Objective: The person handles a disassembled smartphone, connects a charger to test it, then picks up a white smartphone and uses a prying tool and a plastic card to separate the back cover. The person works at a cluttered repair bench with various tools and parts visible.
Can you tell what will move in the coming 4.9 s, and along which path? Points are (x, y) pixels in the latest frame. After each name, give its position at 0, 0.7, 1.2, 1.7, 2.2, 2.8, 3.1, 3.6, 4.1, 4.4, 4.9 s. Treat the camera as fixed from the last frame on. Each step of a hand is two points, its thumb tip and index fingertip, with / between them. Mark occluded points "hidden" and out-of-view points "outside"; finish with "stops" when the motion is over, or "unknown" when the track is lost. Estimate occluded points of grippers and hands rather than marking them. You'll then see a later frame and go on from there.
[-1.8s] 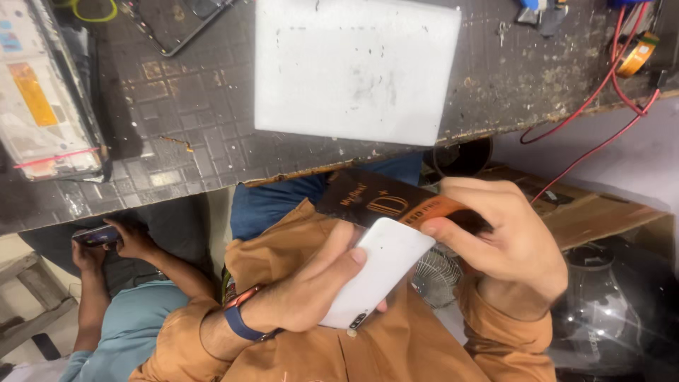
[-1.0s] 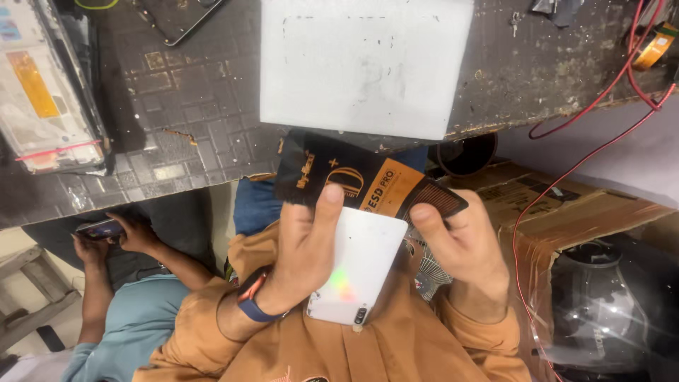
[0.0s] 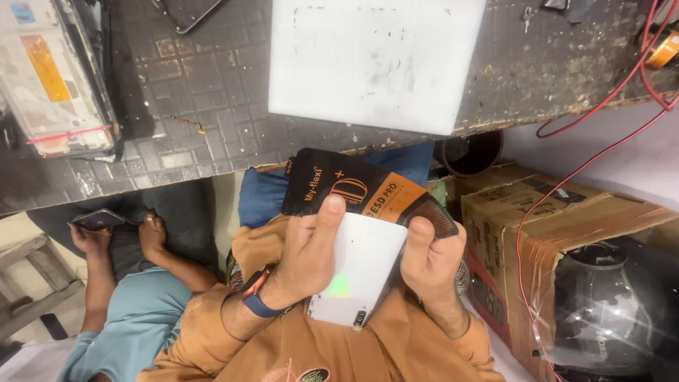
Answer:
black and orange plastic card: (369, 194) (374, 198) (372, 202) (382, 195) (411, 170) hidden hidden hidden hidden hidden hidden
white smartphone body: (358, 270) (361, 271) (367, 265) (368, 258) (356, 258) (349, 241) (352, 234) (348, 234) (356, 231) (357, 233) (372, 198)
white phone back cover with grey inside: (358, 271) (361, 272) (367, 266) (368, 259) (356, 260) (349, 243) (354, 238) (351, 237) (358, 258) (364, 274) (388, 225)
left hand: (334, 199)/(346, 232) (338, 199)/(359, 209) (335, 209)/(354, 224) (330, 216)/(389, 232) (322, 224)/(403, 233) (312, 216)/(391, 212) (320, 214)/(388, 209) (320, 230)/(388, 201) (327, 221)/(372, 208) (333, 216)/(375, 212) (271, 269)/(339, 170)
right hand: (415, 215)/(397, 212) (413, 239)/(394, 226) (422, 249)/(399, 232) (442, 247)/(410, 249) (489, 210)/(446, 204) (435, 175)/(440, 158) (412, 195)/(403, 183) (413, 200)/(402, 187) (378, 248)/(401, 217) (383, 267)/(390, 252) (447, 188)/(432, 176)

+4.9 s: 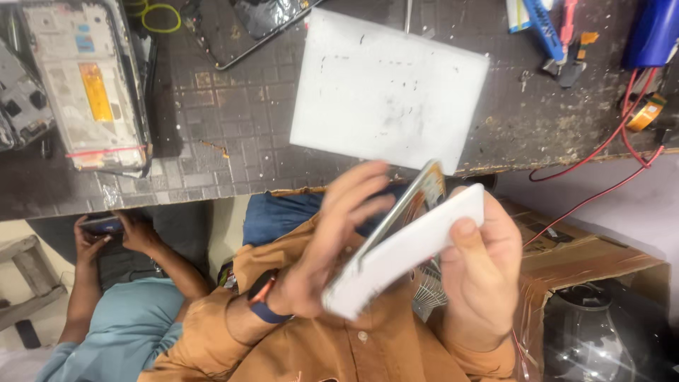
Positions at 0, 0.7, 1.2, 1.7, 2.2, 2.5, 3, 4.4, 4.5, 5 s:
white smartphone body: (390, 225) (361, 234) (368, 232) (395, 161) (395, 132) (391, 132) (375, 118) (369, 111) (369, 108) (366, 119)
white phone back cover with grey inside: (403, 250) (369, 241) (379, 239) (400, 170) (400, 140) (396, 141) (381, 137) (376, 141) (376, 141) (357, 175)
left hand: (309, 285)/(365, 199) (267, 272)/(369, 209) (311, 270)/(390, 209) (324, 175)/(404, 134) (334, 142)/(397, 93) (331, 135)/(398, 96) (321, 123)/(383, 93) (312, 112)/(376, 78) (312, 111)/(376, 77) (307, 107)/(358, 69)
right hand: (459, 224)/(445, 211) (393, 241)/(413, 215) (370, 232)/(402, 210) (400, 149)/(414, 148) (387, 123)/(416, 102) (385, 118)/(408, 102) (382, 109)/(393, 109) (364, 119)/(369, 108) (365, 120)/(368, 110) (342, 176)/(359, 170)

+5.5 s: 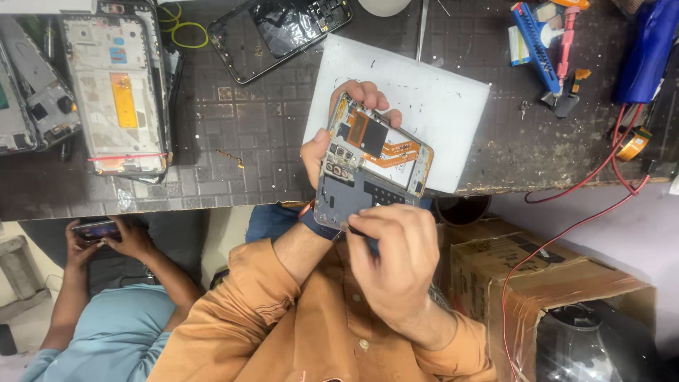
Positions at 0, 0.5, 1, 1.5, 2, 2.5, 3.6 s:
white smartphone body: (379, 147) (377, 148) (368, 146) (366, 149) (364, 151) (375, 142) (410, 164)
white phone back cover with grey inside: (366, 204) (359, 219) (387, 256) (231, 36) (248, 24) (276, 27) (276, 27)
white rectangular work mat: (395, 115) (395, 115) (395, 115) (395, 115) (395, 115) (395, 115) (387, 131)
left hand: (325, 133)/(359, 102) (323, 147)/(351, 113) (307, 143)/(342, 103) (328, 130)/(359, 116) (305, 132)/(331, 84) (315, 139)/(349, 89) (351, 191)/(325, 147)
right hand: (354, 222)/(361, 219) (369, 235)/(375, 244) (395, 284)/(402, 275) (283, 88)/(270, 56) (287, 67)/(291, 44) (386, 186)/(402, 106) (427, 198)/(423, 129)

